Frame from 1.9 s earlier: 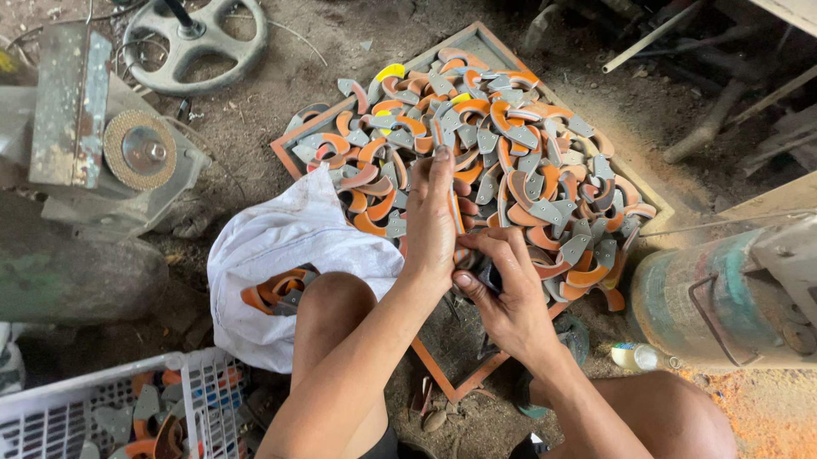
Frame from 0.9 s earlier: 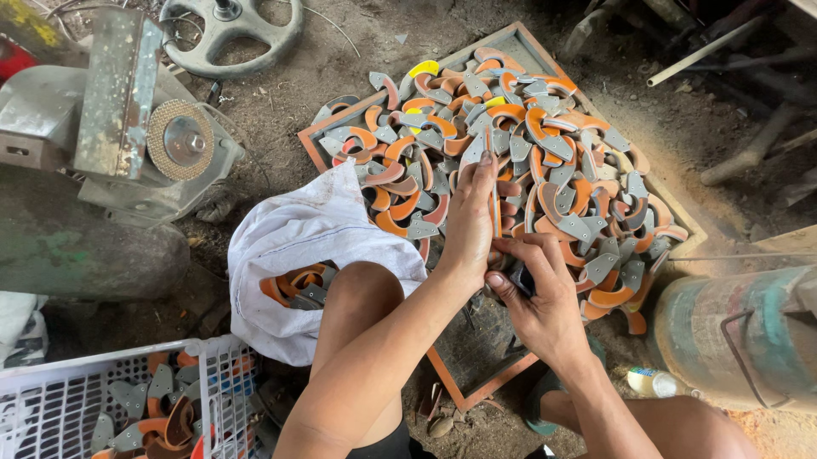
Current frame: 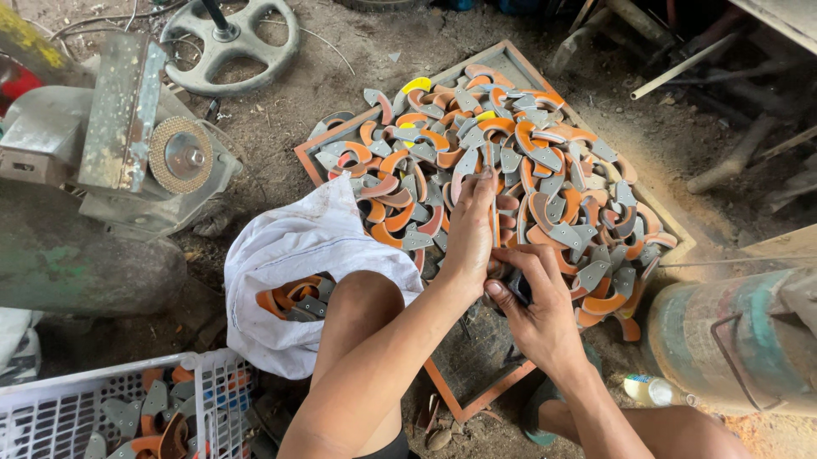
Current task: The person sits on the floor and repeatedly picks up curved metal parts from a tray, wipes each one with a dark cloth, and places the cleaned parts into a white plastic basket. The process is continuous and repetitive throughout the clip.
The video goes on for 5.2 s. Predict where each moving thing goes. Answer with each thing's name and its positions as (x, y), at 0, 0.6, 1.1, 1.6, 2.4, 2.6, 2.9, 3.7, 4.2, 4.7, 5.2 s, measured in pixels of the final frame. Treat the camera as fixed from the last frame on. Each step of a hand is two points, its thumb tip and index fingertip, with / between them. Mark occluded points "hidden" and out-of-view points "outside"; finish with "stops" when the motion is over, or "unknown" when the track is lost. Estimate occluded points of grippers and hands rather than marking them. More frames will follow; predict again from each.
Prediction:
dark gray cloth: (518, 287) (518, 283) (518, 286) (519, 284) (521, 286) (524, 291) (622, 251) (600, 246) (651, 231) (686, 255) (725, 283)
curved gray and orange-brown metal part: (490, 198) (487, 192) (487, 193) (487, 191) (490, 193) (492, 198) (510, 205) (540, 242) (565, 282) outside hidden
curved gray and orange-brown metal part: (548, 227) (548, 227) (548, 227) (548, 227) (548, 227) (548, 227) (548, 227) (548, 227) (548, 227) (548, 227) (548, 210)
left hand: (485, 175)/(502, 183) (473, 170)/(494, 190) (472, 170)/(492, 181) (475, 168)/(493, 177) (478, 171)/(496, 184) (488, 169)/(500, 182) (484, 168)/(523, 176) (512, 198)/(549, 204) (570, 262)/(595, 260) outside (700, 289)/(703, 245)
right hand: (486, 286)/(497, 253) (486, 286)/(498, 252) (486, 285)/(496, 253) (488, 282)/(498, 251) (487, 286)/(498, 254) (508, 277)/(508, 254) (694, 217)/(635, 190) (616, 215)/(614, 182) (698, 202)/(681, 193) (586, 223)/(579, 220) (793, 274)/(786, 259)

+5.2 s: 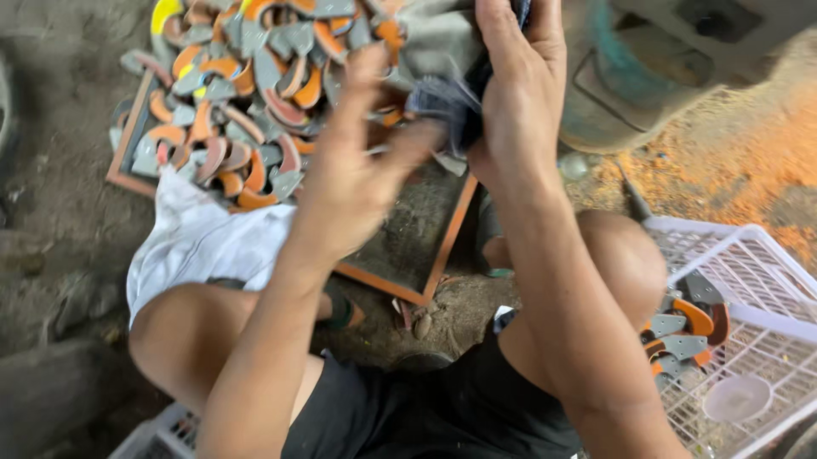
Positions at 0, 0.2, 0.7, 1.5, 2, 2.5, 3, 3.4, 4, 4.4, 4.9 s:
dark gray cloth: (449, 77) (378, 83) outside (272, 240) (297, 90) (286, 157) (289, 179) (238, 271) (272, 205) (246, 201) (305, 174)
curved gray and orange-brown metal part: (352, 69) (345, 64) (328, 49) (278, 144) (241, 251) (244, 258) (152, 230) (98, 239) (191, 252) (180, 253) (200, 256)
left hand: (411, 115)/(388, 53) (397, 96)/(398, 57) (369, 71)/(374, 65) (246, 148)/(280, 141) (211, 234)/(260, 233) (228, 227)/(261, 235) (172, 227)/(151, 181) (80, 233)/(140, 176) (184, 235)/(219, 205) (178, 240)/(214, 231) (188, 248)/(251, 238)
right hand: (495, 15)/outside (370, 63)/(369, 56) outside (251, 204)/(265, 175) (297, 77)/(297, 82) (275, 100)/(293, 125) (284, 129)/(250, 160) (231, 260)/(236, 206) (260, 194)/(261, 172) (256, 174)/(236, 151) (297, 157)/(279, 144)

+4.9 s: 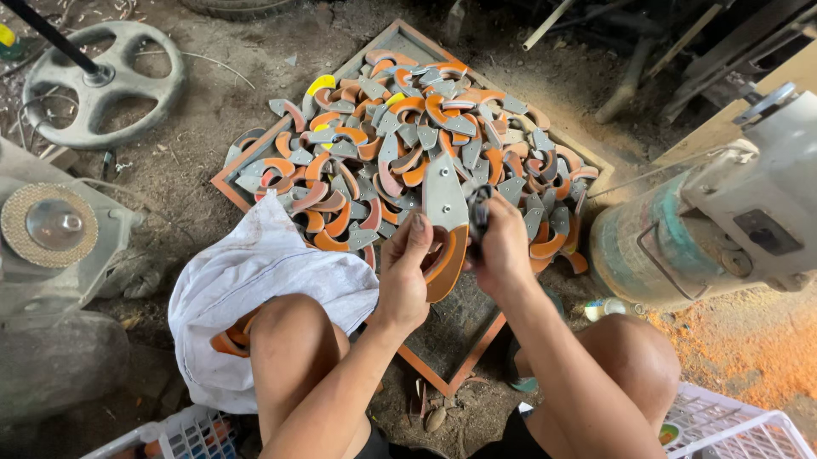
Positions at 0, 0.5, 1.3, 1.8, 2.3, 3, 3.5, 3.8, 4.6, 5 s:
dark gray cloth: (479, 214) (472, 230) (470, 220) (534, 190) (457, 220) (490, 223) (524, 206) (486, 228) (465, 241) (468, 222)
curved gray and orange-brown metal part: (448, 226) (443, 232) (452, 266) (460, 242) (450, 272) (461, 267) (434, 229) (411, 215) (416, 207) (445, 205)
left hand: (420, 222)/(452, 235) (419, 218)/(453, 237) (432, 230)/(462, 254) (421, 220)/(467, 240) (439, 236)/(461, 253) (447, 229)/(477, 256) (421, 215)/(440, 214) (397, 208)/(400, 197) (396, 211)/(406, 196) (441, 232)/(448, 221)
right hand: (484, 201)/(469, 189) (448, 228)/(451, 194) (449, 238)/(469, 205) (542, 168)/(511, 171) (450, 221)/(470, 181) (482, 211)/(486, 187) (528, 186)/(501, 179) (485, 208)/(460, 206) (454, 234)/(460, 232) (458, 219)/(463, 200)

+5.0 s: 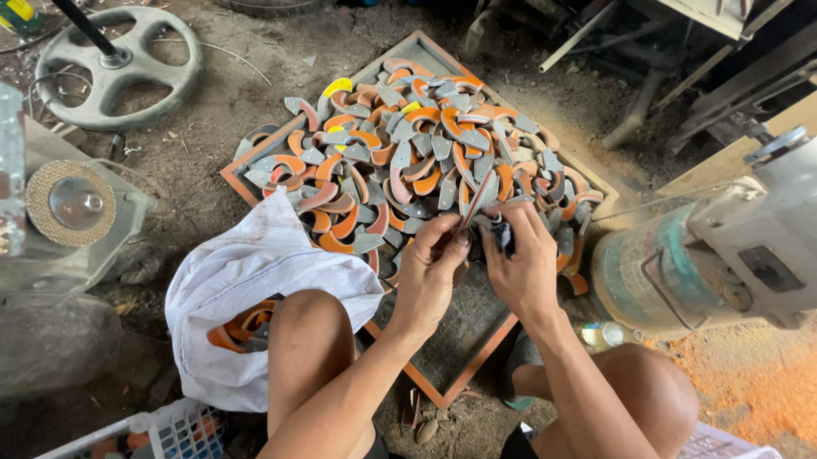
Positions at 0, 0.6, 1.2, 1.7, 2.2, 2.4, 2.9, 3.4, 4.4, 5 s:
dark gray cloth: (497, 233) (511, 234) (478, 243) hidden hidden hidden (717, 235) (732, 216) (475, 249) (427, 274)
curved gray and orange-brown metal part: (474, 214) (472, 233) (461, 230) (562, 221) outside hidden hidden hidden hidden hidden
left hand: (467, 240)/(474, 231) (464, 240)/(469, 230) (442, 230)/(449, 218) (540, 224)/(548, 203) outside (815, 305)/(815, 289) (443, 238)/(446, 234) (452, 216)/(445, 218) (363, 184)/(433, 204) (376, 191)/(430, 205)
right hand: (486, 229)/(494, 211) (505, 223)/(509, 214) (473, 251)/(474, 240) (455, 300)/(451, 284) (505, 315)/(497, 290) (534, 293)/(521, 277) (719, 219)/(723, 214) (737, 201)/(751, 193) (482, 245)/(461, 232) (436, 242)/(450, 243)

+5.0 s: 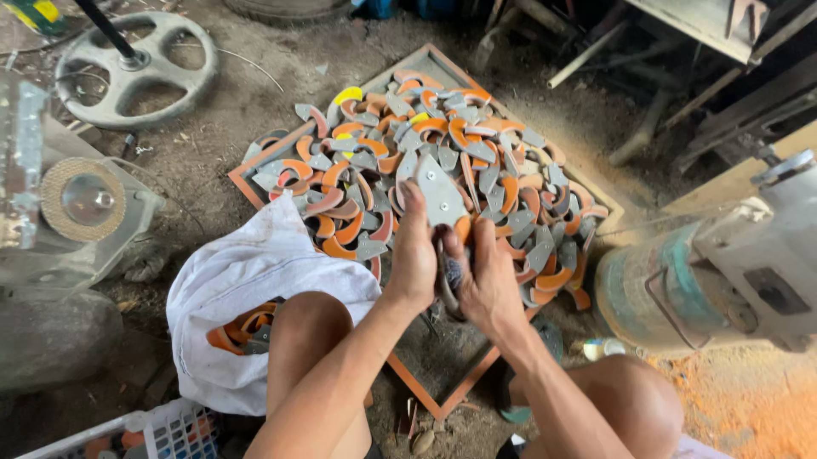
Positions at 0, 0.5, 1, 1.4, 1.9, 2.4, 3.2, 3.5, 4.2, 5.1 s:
dark gray cloth: (451, 270) (475, 252) (483, 234) (481, 243) (523, 242) (475, 263) (488, 269) (473, 264) (531, 240) (485, 251)
curved gray and bright orange metal part: (447, 214) (455, 263) (470, 283) (472, 298) (449, 248) (443, 209) (455, 297) (442, 294) (459, 247) (456, 290)
left hand: (408, 192)/(455, 206) (435, 202)/(473, 213) (450, 220)/(484, 234) (441, 227)/(493, 237) (428, 193)/(459, 211) (415, 197)/(449, 202) (460, 220)/(481, 275) (437, 214)/(477, 240) (413, 205)/(480, 229) (444, 212)/(485, 224)
right hand: (460, 240)/(472, 242) (458, 250)/(468, 205) (482, 219)/(479, 226) (470, 240)/(486, 210) (528, 211)/(496, 216) (476, 233)/(463, 223) (486, 241)/(485, 225) (479, 258)/(474, 227) (530, 228)/(532, 177) (486, 251)/(496, 188)

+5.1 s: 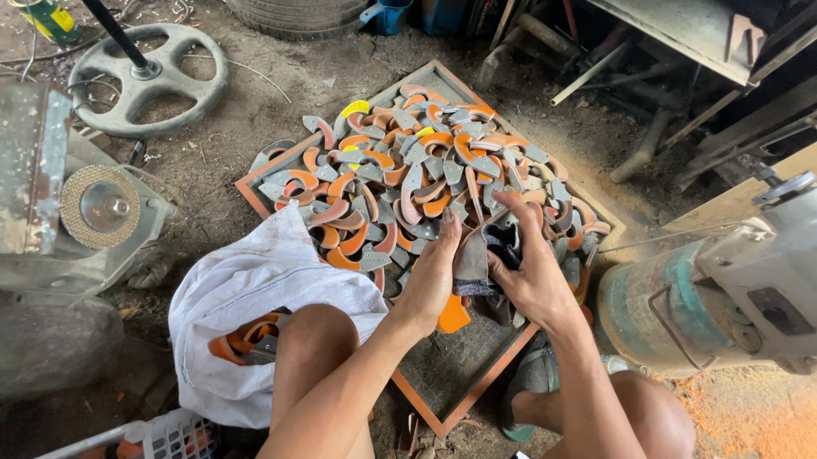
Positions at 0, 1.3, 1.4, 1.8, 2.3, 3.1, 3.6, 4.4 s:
dark gray cloth: (485, 258) (495, 267) (508, 267) (562, 249) (534, 258) (489, 259) (535, 255) (530, 261)
curved gray and bright orange metal part: (456, 296) (465, 304) (471, 290) (510, 246) (487, 259) (492, 210) (505, 249) (511, 249)
left hand: (446, 218)/(485, 231) (447, 222)/(503, 249) (461, 227)/(506, 256) (471, 228)/(504, 270) (468, 230)/(500, 259) (484, 244)/(486, 241) (486, 255)/(503, 237) (495, 264)/(505, 244)
right hand: (486, 257)/(496, 196) (495, 254)/(511, 213) (511, 240)/(516, 217) (572, 221)/(564, 212) (547, 225)/(541, 212) (513, 247)/(518, 217) (558, 231)/(551, 204) (530, 236)/(529, 215)

